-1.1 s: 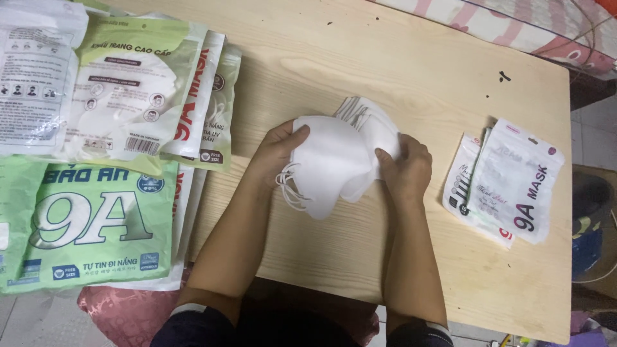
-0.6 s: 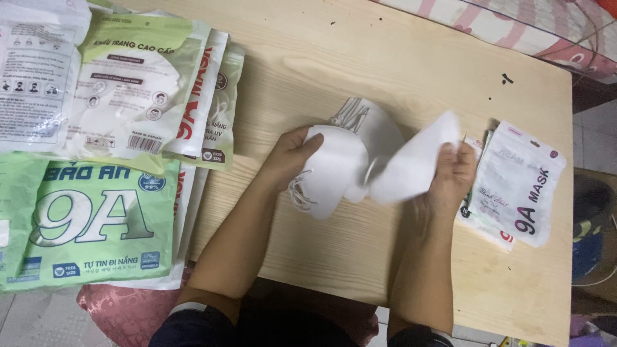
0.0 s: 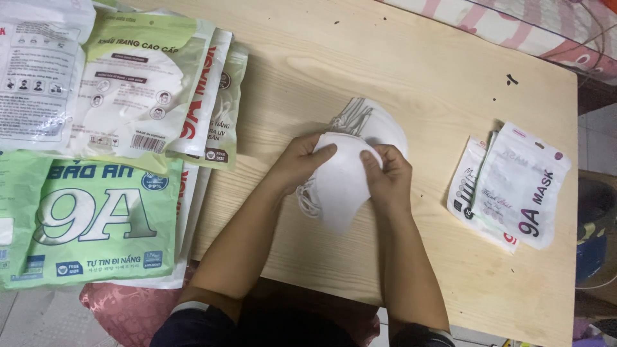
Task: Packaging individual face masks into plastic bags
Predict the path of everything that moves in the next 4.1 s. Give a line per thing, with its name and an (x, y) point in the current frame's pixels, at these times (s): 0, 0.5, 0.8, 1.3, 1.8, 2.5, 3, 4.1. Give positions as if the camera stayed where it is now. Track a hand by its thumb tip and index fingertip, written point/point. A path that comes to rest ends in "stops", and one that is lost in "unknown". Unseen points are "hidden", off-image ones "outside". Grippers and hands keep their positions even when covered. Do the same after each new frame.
white folded face mask: hidden (383, 147) (386, 152) (397, 180) (341, 175) (356, 186) hidden hidden
left hand: (339, 143)/(344, 143) (327, 132)/(331, 130) (326, 133)/(330, 131) (330, 136)/(336, 136) (331, 134)/(341, 140) (330, 134)/(339, 143) (332, 139)/(337, 139) (326, 138)/(329, 138)
right hand: (364, 150)/(368, 150) (380, 154)/(406, 136) (407, 145)/(419, 140) (424, 155)/(430, 150) (368, 155)/(376, 149) (385, 154)/(388, 153) (394, 143)/(405, 141) (416, 145)/(428, 141)

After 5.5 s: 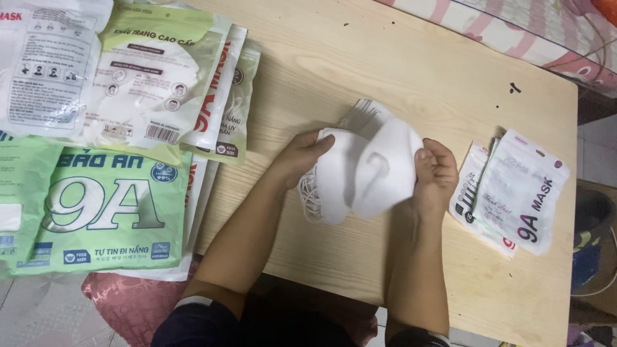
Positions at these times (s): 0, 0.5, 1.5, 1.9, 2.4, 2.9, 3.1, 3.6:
stack of white face masks: (333, 173) (337, 176) (339, 175) (337, 177) (314, 161) (313, 162) (313, 159) (312, 156)
white folded face mask: (388, 169) (347, 176) hidden hidden hidden hidden hidden hidden
white folded face mask: hidden (385, 133) (416, 173) (346, 177) hidden hidden hidden hidden
left hand: (337, 136)/(341, 141) (344, 143)/(345, 139) (333, 144)/(346, 138) (344, 143)/(346, 145) (307, 123)/(309, 121) (310, 125)/(309, 120) (305, 124)/(310, 121) (301, 122)/(304, 119)
right hand: (422, 151)/(428, 144) (379, 147)/(381, 140) (425, 152)/(433, 150) (370, 147)/(374, 146) (379, 153)/(413, 137) (381, 153)/(409, 141) (384, 149)/(411, 137) (383, 144)/(414, 130)

